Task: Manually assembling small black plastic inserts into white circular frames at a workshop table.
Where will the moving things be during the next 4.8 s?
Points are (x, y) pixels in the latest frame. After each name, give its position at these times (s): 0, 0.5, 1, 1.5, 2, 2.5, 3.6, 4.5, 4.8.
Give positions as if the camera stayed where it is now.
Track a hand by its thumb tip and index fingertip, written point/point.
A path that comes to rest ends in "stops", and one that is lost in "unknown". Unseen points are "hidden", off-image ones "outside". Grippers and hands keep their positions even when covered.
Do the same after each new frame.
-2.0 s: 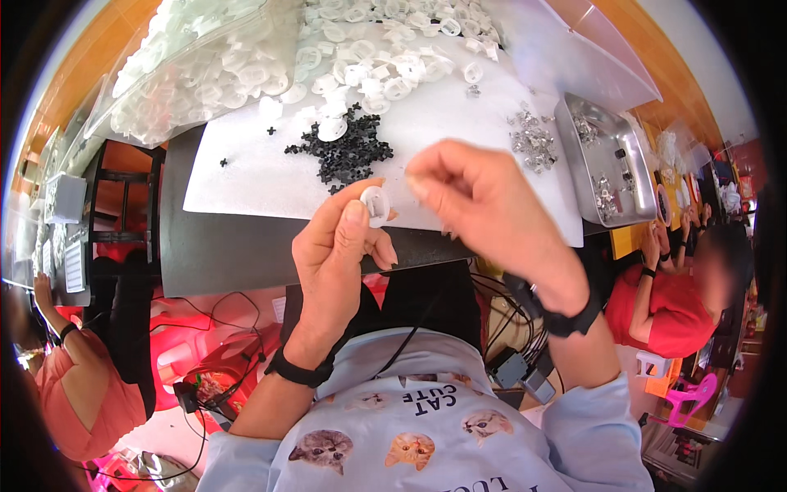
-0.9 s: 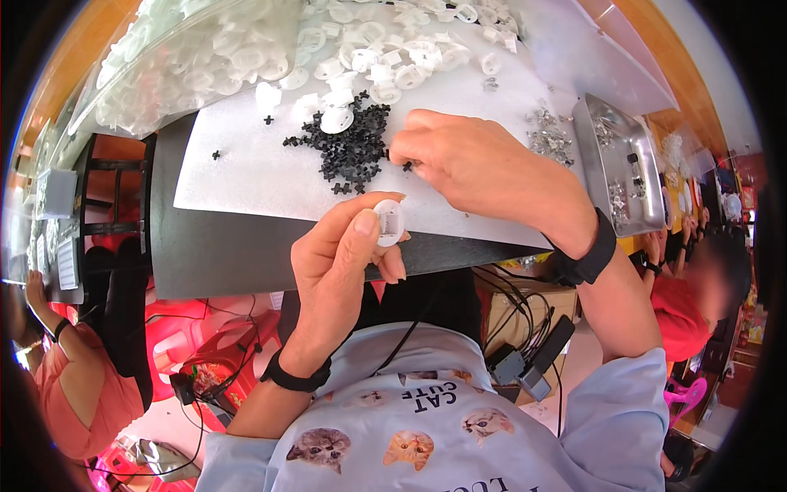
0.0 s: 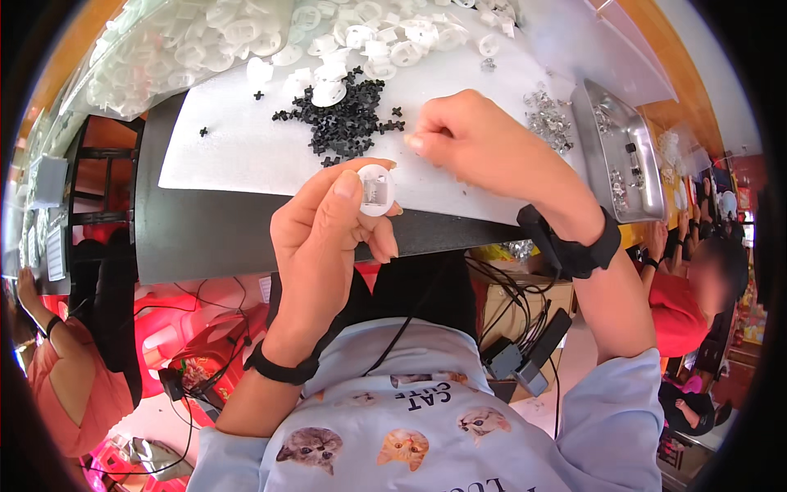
white circular plastic frame: (375, 191) (376, 190) (372, 196) (366, 193) (374, 204) (390, 196) (396, 204) stops
small black cross-shaped insert: (413, 145) (421, 151) (359, 175) (368, 183) (376, 189) (383, 194) (393, 199) hidden hidden
left hand: (345, 176)/(386, 166) (341, 167)/(391, 171) (333, 151)/(375, 209) (331, 148)/(369, 205) (337, 159)/(383, 203) (365, 175)/(402, 175) (381, 205)/(411, 183) (394, 194)/(417, 183) (393, 196)/(416, 187)
right hand: (421, 142)/(443, 152) (424, 137)/(436, 161) (374, 165)/(386, 180) (376, 175)/(390, 176) (372, 187)/(384, 181) (398, 192)/(419, 211) (409, 201)/(430, 217) stops

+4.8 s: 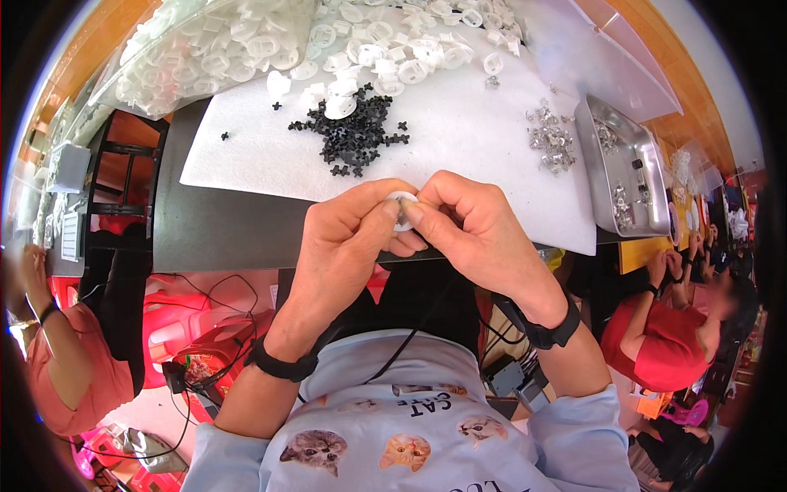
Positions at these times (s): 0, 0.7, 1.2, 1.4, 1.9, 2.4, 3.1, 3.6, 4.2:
white circular plastic frame: (401, 210) (403, 209) (405, 212) (401, 218) (445, 182) hidden hidden hidden hidden
small black cross-shaped insert: hidden (398, 203) (416, 191) (424, 186) (446, 173) hidden hidden hidden hidden
white circular plastic frame: hidden hidden hidden hidden hidden hidden (423, 174) (414, 194) (401, 194)
left hand: (394, 203)/(417, 196) (392, 208)/(419, 193) (397, 204)/(416, 200) (395, 208)/(414, 203) (392, 196)/(395, 164) (403, 208)/(415, 189) (408, 206)/(407, 157) (404, 206)/(415, 168) (387, 196)/(405, 176)
right hand: (413, 209)/(427, 226) (417, 207)/(434, 226) (414, 208)/(426, 228) (407, 217)/(427, 232) (468, 179)/(478, 204) (529, 51)/(521, 40) (427, 169)/(429, 179) (423, 185)/(430, 198) (418, 257)/(427, 294)

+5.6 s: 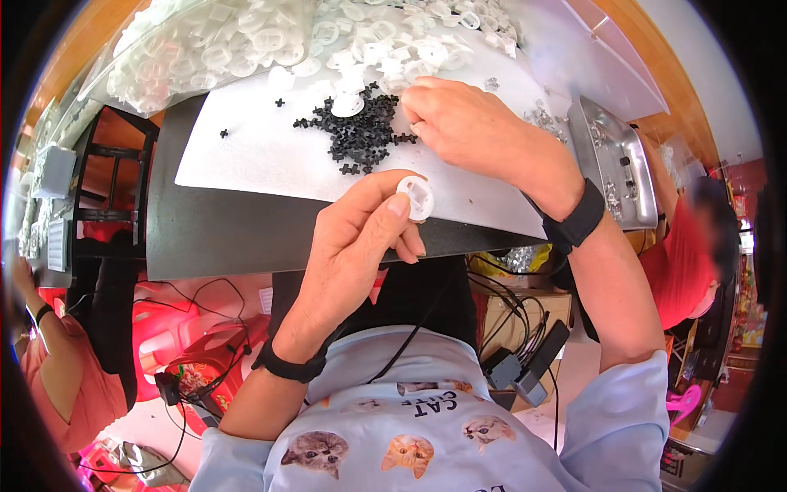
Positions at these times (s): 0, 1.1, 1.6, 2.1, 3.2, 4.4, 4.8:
small black cross-shaped insert: hidden (437, 161) (409, 189) (453, 156) hidden hidden hidden
left hand: (401, 197)/(423, 187) (385, 178)/(415, 177) (372, 175)/(408, 200) (394, 188)/(415, 167) (391, 189)/(413, 182) (388, 182)/(415, 198) (391, 183)/(417, 195)
right hand: (426, 120)/(426, 121) (441, 155)/(448, 167) (422, 182)/(430, 190) (459, 153)/(465, 163) (540, 109)/(541, 109) (445, 206)/(446, 210) (442, 211)/(438, 212)

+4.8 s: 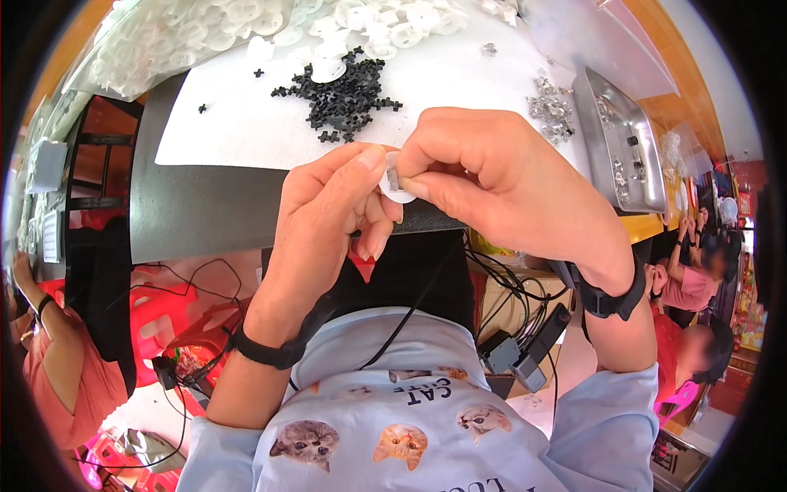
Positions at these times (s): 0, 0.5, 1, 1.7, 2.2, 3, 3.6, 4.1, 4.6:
white circular plastic frame: (398, 178) (405, 171) (402, 167) (402, 166) (397, 166) (387, 160) (386, 169) (385, 178) (383, 166)
small silver metal clip: (393, 180) (402, 175) (403, 167) hidden hidden (385, 164) (384, 172) (382, 178) (380, 167)
left hand: (370, 150)/(402, 164) (376, 155)/(413, 161) (383, 167)/(411, 151) (391, 168)/(410, 148) (389, 167)/(406, 152) (369, 160)/(396, 136) (368, 158)/(400, 151) (352, 149)/(399, 161) (355, 157)/(399, 149)
right hand: (429, 180)/(423, 181) (442, 191)/(429, 182) (425, 179)/(428, 179) (420, 179)/(418, 179) (409, 175)/(409, 178) (407, 169)/(407, 169) (399, 180)/(409, 183) (403, 173)/(413, 199) (456, 112)/(449, 108)

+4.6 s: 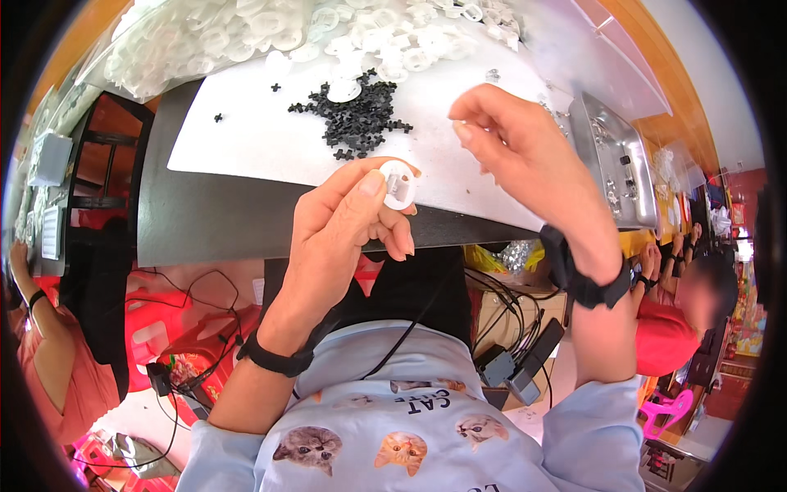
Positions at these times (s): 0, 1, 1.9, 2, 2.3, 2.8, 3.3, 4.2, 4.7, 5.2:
white circular plastic frame: (396, 184) (394, 187) (391, 182) (391, 184) (388, 185) (381, 183) (380, 182) (389, 194) (388, 184) (411, 192)
small silver metal clip: (393, 186) (391, 187) (388, 186) (388, 188) (384, 190) (378, 188) (378, 187) (385, 197) (386, 189) (411, 198)
small black cross-shaped insert: hidden (425, 139) (426, 160) (417, 162) (389, 170) (377, 172) (376, 171) (380, 173) (382, 174) (406, 185)
left hand: (372, 175)/(410, 170) (365, 174)/(399, 170) (358, 158)/(403, 175) (357, 153)/(400, 180) (346, 146)/(393, 191) (339, 144)/(388, 192) (336, 143)/(388, 192) (350, 149)/(395, 197) (355, 156)/(405, 163) (385, 191)/(421, 178)
right hand: (464, 136)/(457, 132) (446, 137)/(446, 140) (436, 152)/(435, 164) (426, 153)/(423, 165) (399, 167)/(397, 174) (393, 173)/(397, 174) (396, 168)/(393, 168) (387, 172)/(396, 167) (424, 175)/(436, 190) (424, 192)/(429, 215)

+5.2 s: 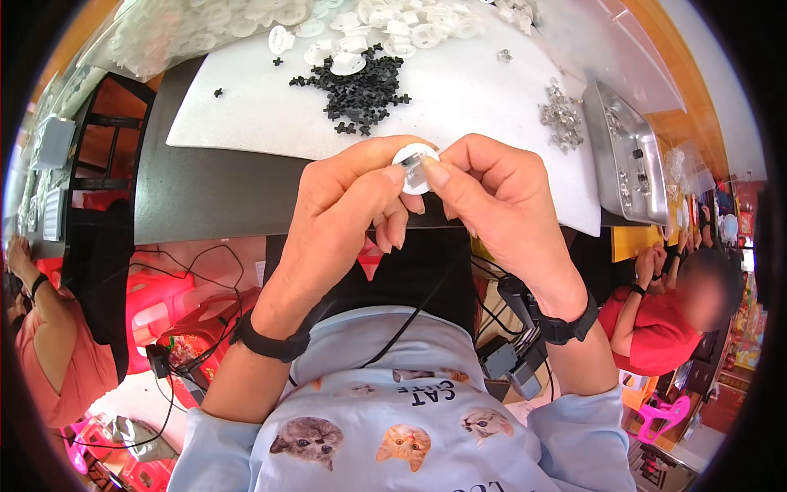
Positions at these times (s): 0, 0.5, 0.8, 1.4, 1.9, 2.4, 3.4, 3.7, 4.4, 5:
white circular plastic frame: (416, 169) (416, 177) (416, 174) (422, 176) (494, 158) (657, 135) hidden hidden hidden hidden
small silver metal clip: (416, 175) (416, 183) (416, 181) (459, 169) (495, 161) (655, 137) hidden hidden hidden hidden
small black cross-shaped insert: (411, 161) (412, 170) (412, 166) (456, 154) (492, 146) (656, 127) hidden hidden hidden hidden
left hand: (388, 166)/(427, 155) (395, 178)/(434, 167) (396, 169)/(427, 159) (415, 162)/(434, 158) (416, 176)/(427, 142) (416, 194)/(434, 176) (410, 197)/(438, 185) (450, 216)/(468, 202) (464, 216)/(478, 199) (466, 225)/(480, 209)
right hand: (430, 168)/(434, 193) (430, 178)/(444, 201) (429, 176)/(446, 199) (436, 176)/(446, 200) (511, 159)/(520, 189) (665, 142)/(659, 157) (709, 234)/(691, 227) (545, 335)/(535, 342) (499, 351)/(496, 360) (498, 376)/(498, 382)

